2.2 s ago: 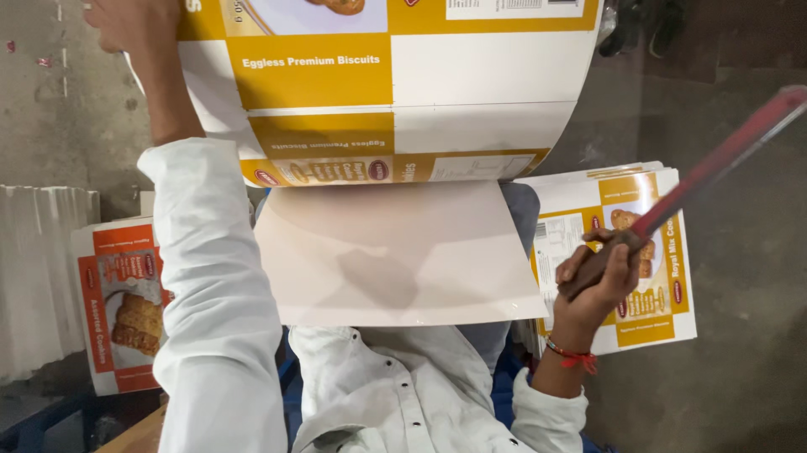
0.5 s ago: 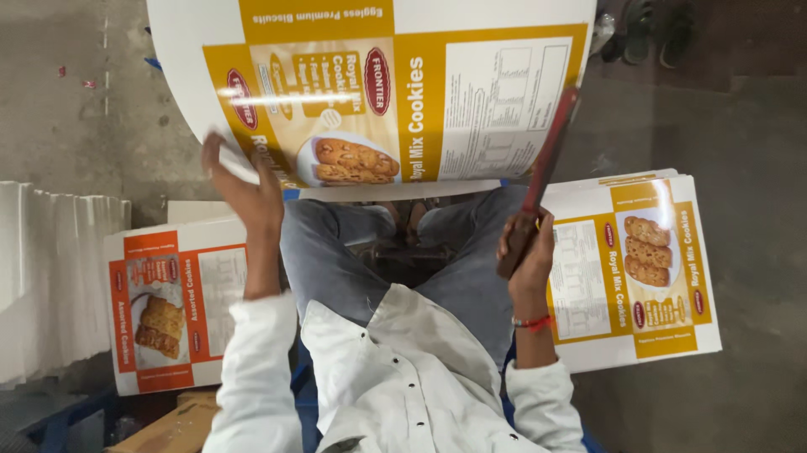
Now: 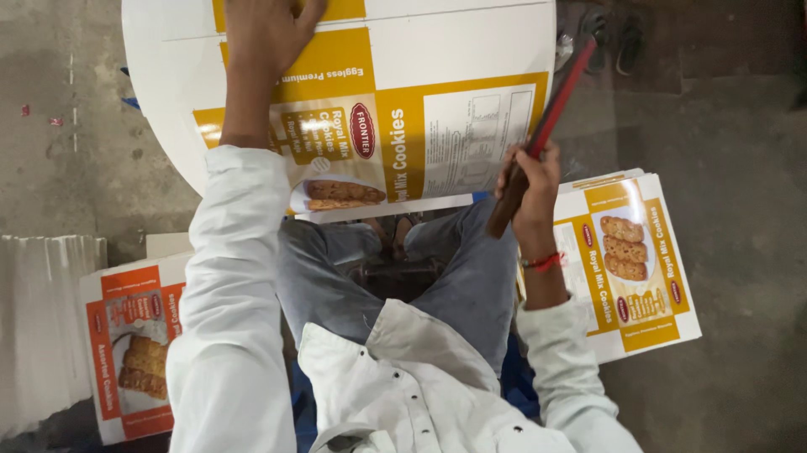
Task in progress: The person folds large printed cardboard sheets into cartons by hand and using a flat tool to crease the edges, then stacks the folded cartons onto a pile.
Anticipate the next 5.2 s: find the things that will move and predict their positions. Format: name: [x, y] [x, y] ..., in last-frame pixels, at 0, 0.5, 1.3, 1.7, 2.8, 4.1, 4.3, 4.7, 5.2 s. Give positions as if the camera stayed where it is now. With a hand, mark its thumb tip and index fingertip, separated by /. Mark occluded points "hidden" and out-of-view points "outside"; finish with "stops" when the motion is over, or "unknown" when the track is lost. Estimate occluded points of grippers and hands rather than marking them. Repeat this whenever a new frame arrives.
long red blade with wooden handle: [542, 138] [544, 109] [598, 43] [547, 119] [387, 212] [532, 158] [430, 193] [569, 66] [552, 133]
bunch of yellow printed cookie carton sheets: [372, 44] [371, 56] [365, 18] [348, 4] [354, 41] outside [348, 22] [345, 13] outside
large roll of printed carton sheets: [353, 113] [346, 113] [341, 120] [339, 116] [320, 148] [320, 148] [320, 148] [332, 139] [343, 146]
left hand: [323, 0]/[299, 15] [331, 28]/outside outside [279, 67]/[274, 15] [319, 124]/[307, 75] [300, 78]/[285, 13] [314, 131]/[302, 77] [252, 25]/outside [272, 99]/[269, 47]
right hand: [523, 155]/[528, 142] [532, 117]/[533, 113] [542, 63]/[572, 52] [512, 132]/[527, 131] [382, 212]/[382, 228] [532, 155]/[512, 164] [443, 159]/[432, 172] [523, 88]/[541, 83] [526, 148]/[532, 155]

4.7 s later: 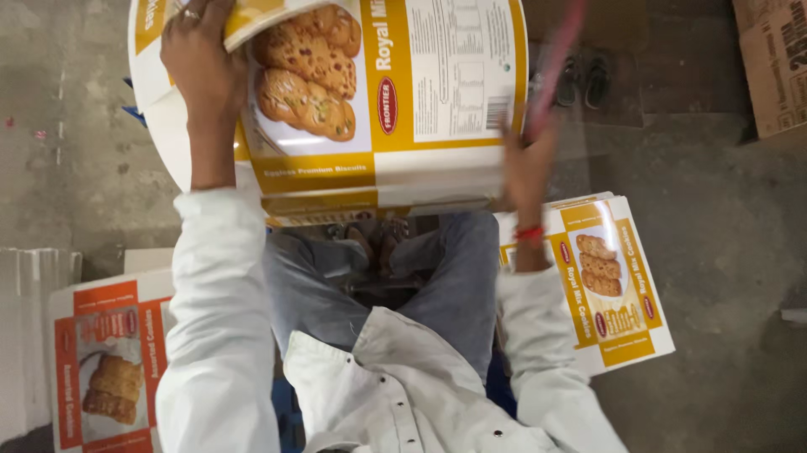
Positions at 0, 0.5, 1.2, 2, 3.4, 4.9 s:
long red blade with wooden handle: [545, 98] [531, 159] [528, 198] [446, 214] [538, 98] [455, 195]
bunch of yellow printed cookie carton sheets: [340, 44] [322, 27] outside [342, 49] [344, 10] [323, 50]
large roll of printed carton sheets: [334, 157] [337, 165] [343, 114] [343, 114] [344, 119] [341, 181]
left hand: [251, 51]/[238, 7] [268, 120]/[268, 72] [304, 50]/outside [296, 155]/[301, 104] [272, 53]/[278, 17] [263, 141]/[256, 97]
right hand: [503, 117]/[520, 113] [506, 172]/[512, 179] [523, 199]/[506, 203] [449, 195]/[435, 205] [510, 111]/[515, 107] [457, 176]/[443, 188]

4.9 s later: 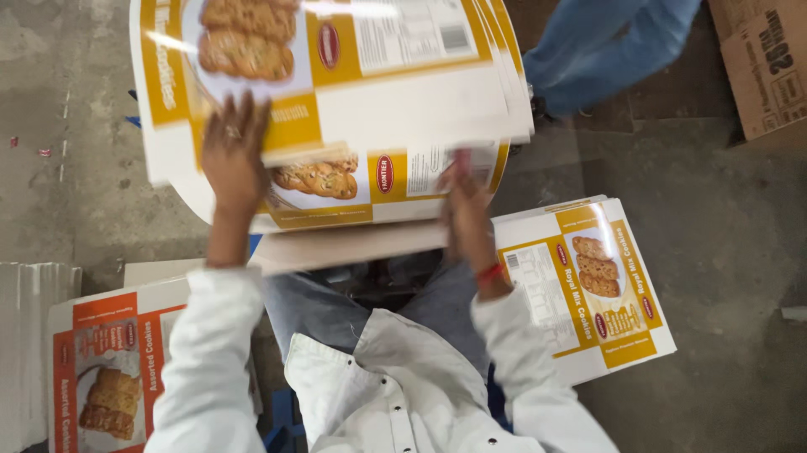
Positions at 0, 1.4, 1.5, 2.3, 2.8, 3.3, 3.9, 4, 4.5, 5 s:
long red blade with wooden handle: [458, 195] [499, 209] [480, 208] [501, 183] [502, 258] [461, 230] [484, 245] [492, 254] [479, 214] [534, 124]
bunch of yellow printed cookie carton sheets: [328, 57] [328, 79] [329, 82] [338, 104] [335, 114] [331, 123] [337, 132] [346, 140] [342, 118] [350, 49]
large roll of printed carton sheets: [347, 182] [349, 216] [349, 216] [349, 216] [349, 216] [349, 216] [349, 216] [349, 216] [349, 216] [341, 141]
left hand: [271, 145]/[264, 103] [287, 167]/[287, 125] [283, 171]/[291, 133] [283, 175]/[293, 140] [284, 174]/[292, 141] [278, 178]/[285, 146] [283, 183]/[289, 150] [286, 208]/[295, 175] [283, 168]/[280, 140] [252, 59]/[247, 47]
right hand: [459, 176]/[445, 188] [500, 209]/[481, 221] [467, 209]/[450, 223] [511, 189]/[511, 187] [502, 257]/[509, 254] [470, 236]/[468, 218] [468, 268]/[463, 259] [491, 235]/[475, 226] [495, 197]/[458, 195] [509, 128]/[515, 143]

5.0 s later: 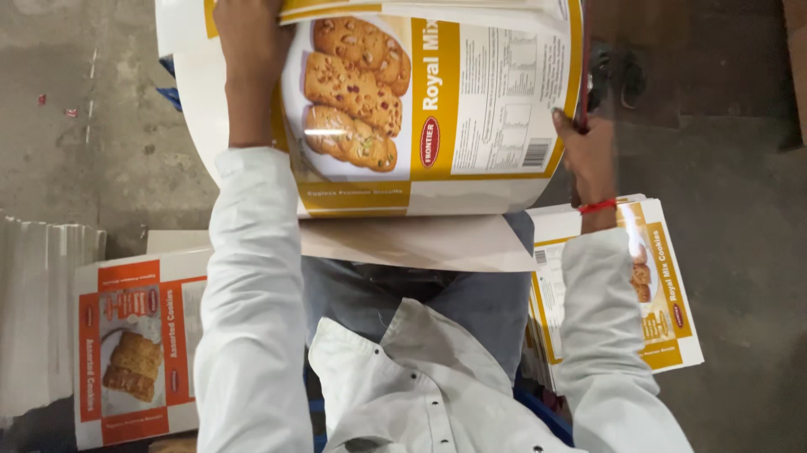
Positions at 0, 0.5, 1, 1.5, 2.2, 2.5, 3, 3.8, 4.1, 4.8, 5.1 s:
long red blade with wooden handle: [585, 107] [558, 168] [566, 199] [409, 213] [607, 102] [589, 88] [554, 171] [540, 165] [413, 203] [589, 86] [576, 87]
bunch of yellow printed cookie carton sheets: [391, 10] [352, 30] [361, 18] [381, 37] outside outside outside [367, 16] [373, 41] outside outside
large roll of printed carton sheets: [378, 113] [376, 158] [397, 205] [397, 205] [385, 140] [387, 143] [390, 127] [382, 181] [382, 181] [374, 112] [378, 110]
left hand: [284, 16]/[279, 2] [274, 91]/[282, 48] [287, 74]/[292, 24] [337, 145]/[329, 91] [323, 43]/[330, 6] [323, 45]/[328, 11] [274, 22]/outside [311, 75]/[314, 31] [314, 121]/[325, 85] [304, 51]/[306, 0] [312, 54]/outside
right hand: [557, 110]/[561, 127] [532, 182]/[536, 189] [545, 201]/[544, 214] [396, 192]/[396, 209] [569, 99]/[580, 104] [549, 114]/[562, 108] [520, 191]/[539, 174] [544, 160]/[527, 165] [416, 173]/[406, 189] [551, 96]/[567, 93] [538, 106]/[551, 105]

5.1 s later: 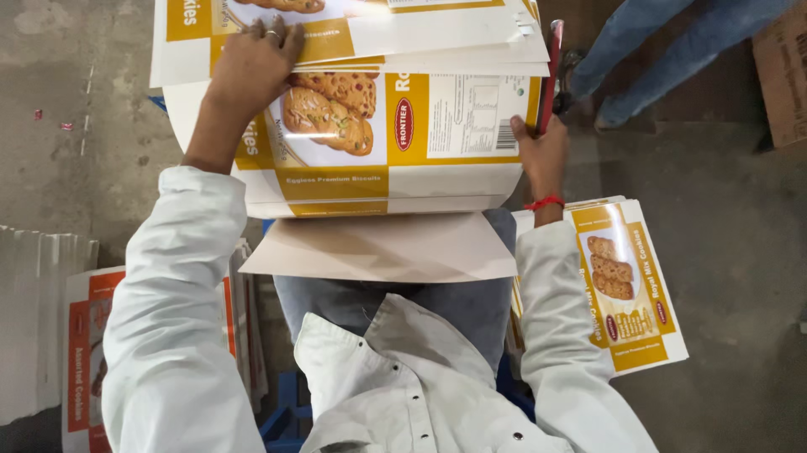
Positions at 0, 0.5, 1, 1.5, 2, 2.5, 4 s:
long red blade with wooden handle: [546, 107] [519, 189] [510, 205] [388, 262] [389, 333] [418, 396] [418, 396]
bunch of yellow printed cookie carton sheets: [353, 28] [352, 32] [351, 40] [339, 105] [334, 159] [330, 159] [403, 198]
large roll of printed carton sheets: [353, 132] [372, 137] [341, 155] stops
left hand: [292, 81]/[294, 29] [267, 50]/[278, 30] [290, 93]/[300, 56] [279, 183]/[291, 149] [275, 266]/[285, 233] [274, 265]/[285, 232] [245, 277]/[252, 268]
right hand: [511, 126]/[523, 124] [491, 201]/[502, 195] [511, 203]/[493, 209] [404, 237]/[389, 234] [414, 306]/[395, 304] [438, 352]/[430, 331] [515, 345]/[514, 313]

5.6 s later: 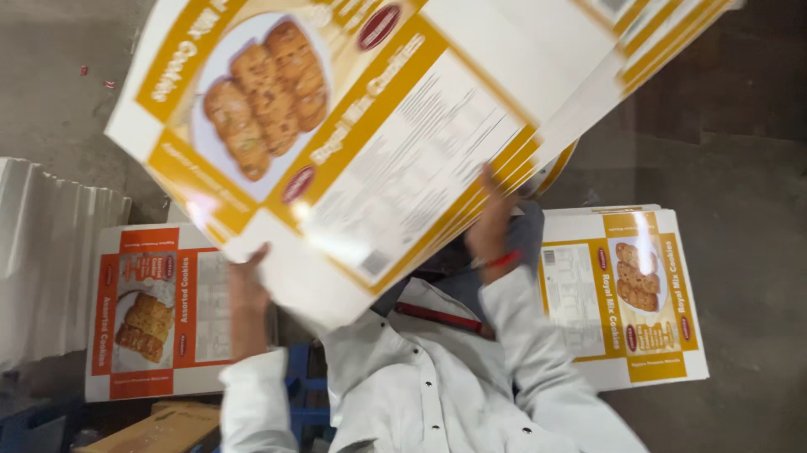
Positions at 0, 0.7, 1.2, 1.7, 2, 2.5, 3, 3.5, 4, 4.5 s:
long red blade with wooden handle: [454, 322] [454, 322] [454, 322] [454, 322] [454, 322] [454, 322] [441, 302] [492, 304] [663, 280] [595, 273]
bunch of yellow printed cookie carton sheets: [422, 107] [453, 159] [438, 182] [520, 139] [562, 115] [397, 95] [384, 131] [334, 154] [340, 144] [360, 130]
left hand: [270, 251]/[254, 229] [184, 259]/[194, 254] [164, 238]/[178, 236] [189, 152]/[195, 168] [306, 223]/[322, 210] [291, 211]/[276, 197] [411, 228]/[417, 221] [446, 214]/[451, 209] [475, 229]/[476, 211] [465, 215]/[470, 206]
right hand: [489, 175]/[487, 161] [700, 161]/[686, 141] [668, 228]/[653, 208] [803, 205]/[794, 184] outside [351, 241]/[320, 203] [447, 299]/[474, 306] [510, 330]/[509, 319] [657, 262]/[660, 268] [620, 289]/[635, 271]

